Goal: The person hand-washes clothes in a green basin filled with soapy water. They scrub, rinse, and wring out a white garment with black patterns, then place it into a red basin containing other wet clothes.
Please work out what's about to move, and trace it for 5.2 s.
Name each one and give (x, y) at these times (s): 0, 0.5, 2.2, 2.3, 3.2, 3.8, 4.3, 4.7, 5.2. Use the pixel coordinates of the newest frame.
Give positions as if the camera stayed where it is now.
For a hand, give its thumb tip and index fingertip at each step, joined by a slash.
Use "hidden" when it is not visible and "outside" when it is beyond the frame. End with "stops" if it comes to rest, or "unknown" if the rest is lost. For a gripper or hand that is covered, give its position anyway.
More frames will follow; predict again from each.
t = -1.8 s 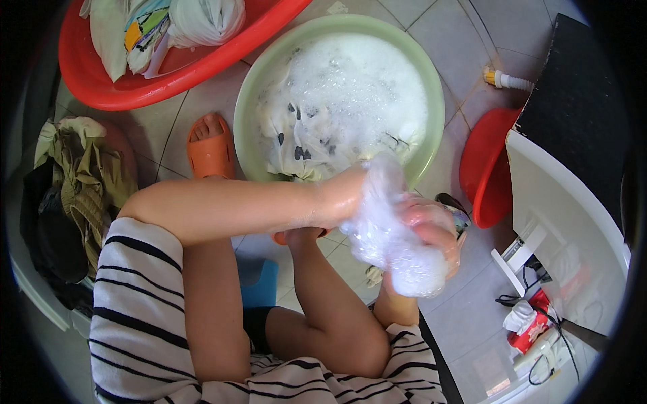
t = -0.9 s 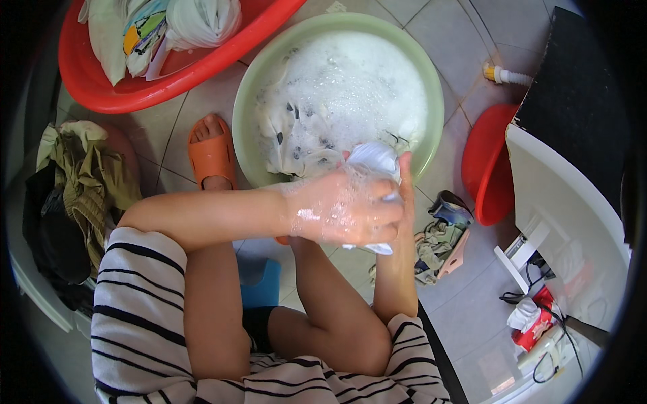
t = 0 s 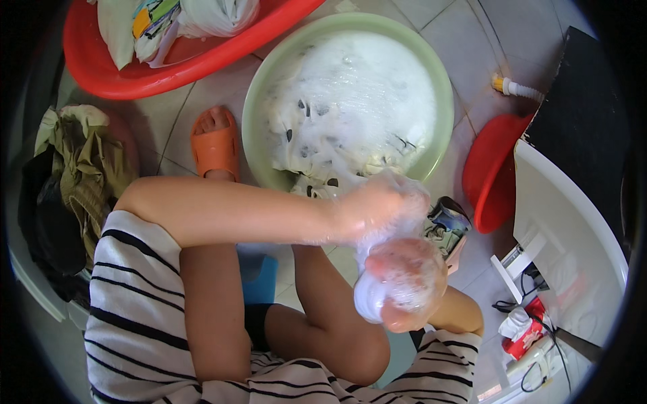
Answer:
plain white garment: (384, 247) (356, 259) outside stops
white garment with black hearts: (321, 157) (321, 157) (332, 172) (333, 174) (357, 161) (404, 168) (342, 139) (345, 124) (374, 158)
left hand: (423, 207)/(417, 221) (400, 220)/(377, 227) (325, 134)/(331, 95) (328, 139)/(331, 99) (325, 117)/(334, 99) (340, 120)/(354, 106) (335, 128)/(328, 105) (343, 56)/(345, 64) (344, 176)/(326, 190)
right hand: (373, 301)/(376, 292) (333, 283)/(345, 288) (332, 170)/(370, 135) (329, 175)/(368, 139) (371, 165)/(372, 155) (417, 204)/(421, 187) (344, 132)/(354, 118) (370, 115)/(369, 113) (375, 156)/(365, 131)

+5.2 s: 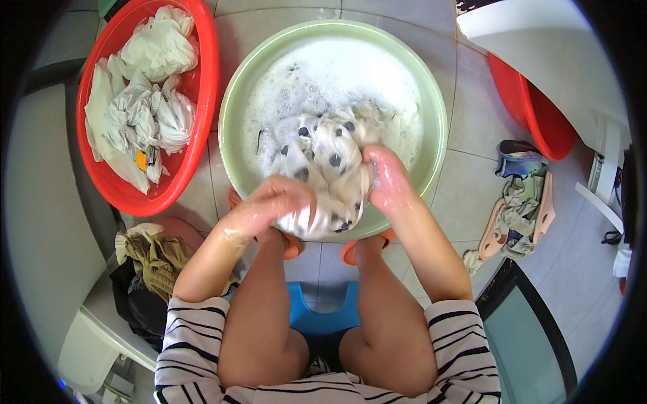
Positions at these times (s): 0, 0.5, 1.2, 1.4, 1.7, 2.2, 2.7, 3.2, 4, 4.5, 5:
white garment with black hearts: (326, 167) (342, 182) (326, 147) (328, 150) (330, 151) (342, 155) (332, 144) (337, 151) (323, 154) (319, 154) (321, 173)
left hand: (304, 200)/(305, 218) (310, 134)/(324, 124) (327, 150)/(317, 125) (314, 162)/(310, 154) (324, 129)/(313, 113) (304, 157)/(301, 141) (312, 113)/(311, 111) (347, 126)/(340, 117) (375, 161)/(366, 161) (371, 155)/(353, 147) (300, 227)/(291, 217)
right hand: (361, 155)/(346, 135) (373, 226)/(350, 214) (337, 150)/(345, 125) (334, 152)/(339, 143) (358, 121)/(361, 113) (392, 189)/(396, 178) (350, 122)/(355, 130) (345, 100)/(340, 101) (350, 126)/(336, 138) (338, 137)/(331, 140) (383, 173)/(386, 166)

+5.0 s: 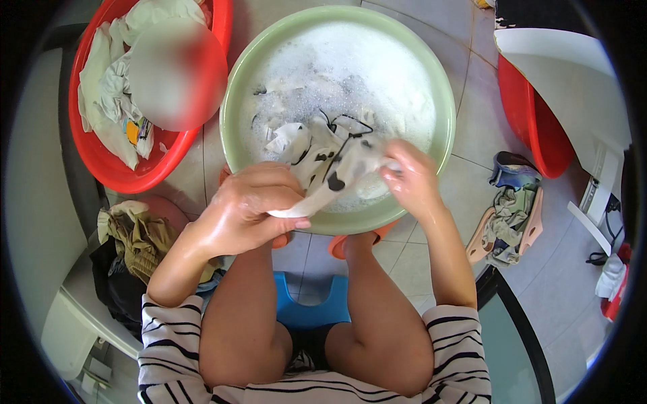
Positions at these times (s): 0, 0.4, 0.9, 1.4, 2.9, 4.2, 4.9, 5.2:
white garment with black hearts: (329, 162) (329, 158) (334, 144) (334, 137) (323, 142) (322, 179) (323, 164) (335, 135)
left hand: (305, 217)/(297, 205) (299, 204)/(305, 195) (334, 106)/(335, 95) (367, 127)/(352, 126) (324, 106)/(318, 95) (304, 255)/(299, 244) (277, 204)/(271, 190) (295, 102)/(297, 93)
right hand: (389, 169)/(392, 163) (353, 198)/(362, 173) (353, 112)/(354, 104) (357, 95)/(339, 97) (348, 111)/(352, 113) (383, 178)/(373, 167) (363, 178)/(358, 163) (391, 120)/(387, 117)

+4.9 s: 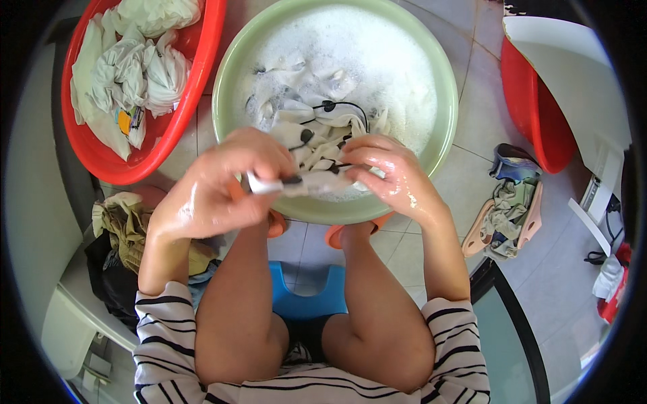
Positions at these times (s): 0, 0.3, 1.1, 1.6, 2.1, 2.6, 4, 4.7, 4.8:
white garment with black hearts: (318, 151) (331, 122) (323, 123) (320, 125) (336, 125) (321, 123) (361, 162) (333, 119) (328, 121)
left hand: (270, 194)/(262, 179) (289, 87)/(292, 78) (362, 100)/(352, 102) (375, 113)/(363, 115) (340, 91)/(335, 80) (366, 112)/(356, 103) (272, 87)/(264, 123) (340, 92)/(335, 84) (330, 89)/(327, 81)
right hand: (361, 166)/(355, 151) (389, 107)/(385, 103) (352, 80)/(333, 82) (361, 98)/(339, 94) (361, 89)/(360, 90) (353, 80)/(330, 85) (431, 159)/(409, 144) (355, 88)/(355, 88) (351, 88)/(352, 90)

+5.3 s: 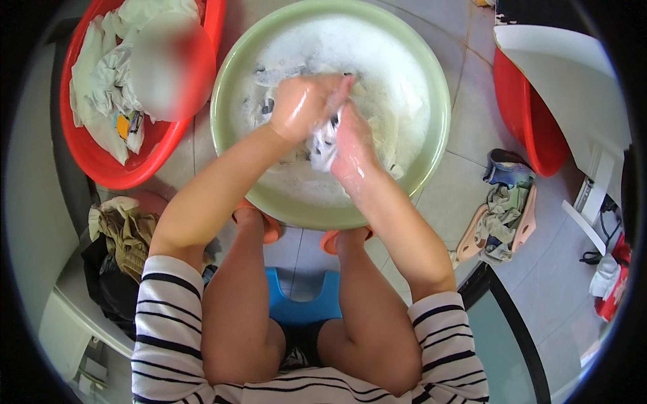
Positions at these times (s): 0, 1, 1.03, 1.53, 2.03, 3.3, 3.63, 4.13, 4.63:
white garment with black hearts: (323, 131) (324, 135) (325, 135) (322, 133) (312, 124) (312, 121) (309, 124) (344, 141) (331, 132)
left hand: (353, 96)/(344, 97) (329, 106)/(323, 88) (327, 106)/(321, 88) (346, 94)/(332, 98) (378, 140)/(362, 141) (382, 136)/(371, 130) (382, 137)/(372, 135) (307, 135)/(293, 128) (327, 105)/(318, 103)
right hand: (349, 92)/(331, 92) (347, 106)/(349, 98) (348, 105)/(350, 99) (342, 94)/(328, 94) (352, 105)/(335, 110) (361, 102)/(346, 107) (363, 104)/(348, 114) (409, 133)/(417, 145) (356, 101)/(359, 99)

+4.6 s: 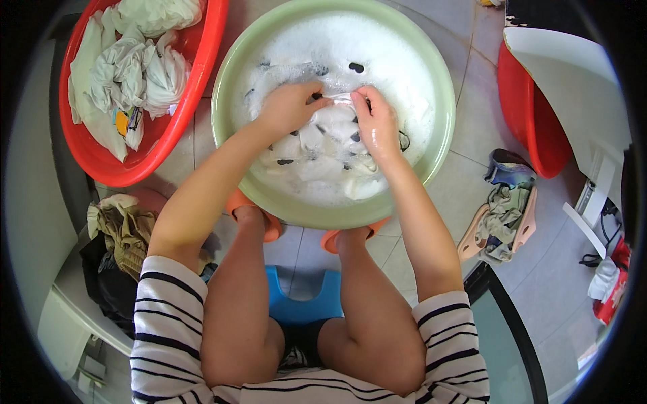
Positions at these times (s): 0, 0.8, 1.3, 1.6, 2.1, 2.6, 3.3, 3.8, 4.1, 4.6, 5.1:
white garment with black hearts: (329, 129) (329, 134) (334, 129) (328, 122) (331, 126) (336, 132) (334, 139) (344, 138) (330, 123) (333, 126) (327, 135)
left hand: (324, 102)/(315, 100) (360, 101)/(345, 109) (321, 96)/(313, 96) (322, 91)/(320, 79) (337, 88)/(327, 84) (305, 146)/(308, 135) (297, 135)/(307, 119) (344, 121)/(345, 119) (334, 82)/(334, 79) (361, 102)/(350, 98) (360, 104)/(345, 111)
right hand: (354, 98)/(357, 96) (351, 95)/(327, 102) (368, 108)/(363, 107) (348, 86)/(348, 93) (357, 88)/(335, 97) (379, 151)/(390, 142) (378, 153)/(388, 148) (380, 138)/(386, 123) (362, 95)/(357, 84) (367, 75)/(354, 75) (351, 97)/(338, 105)

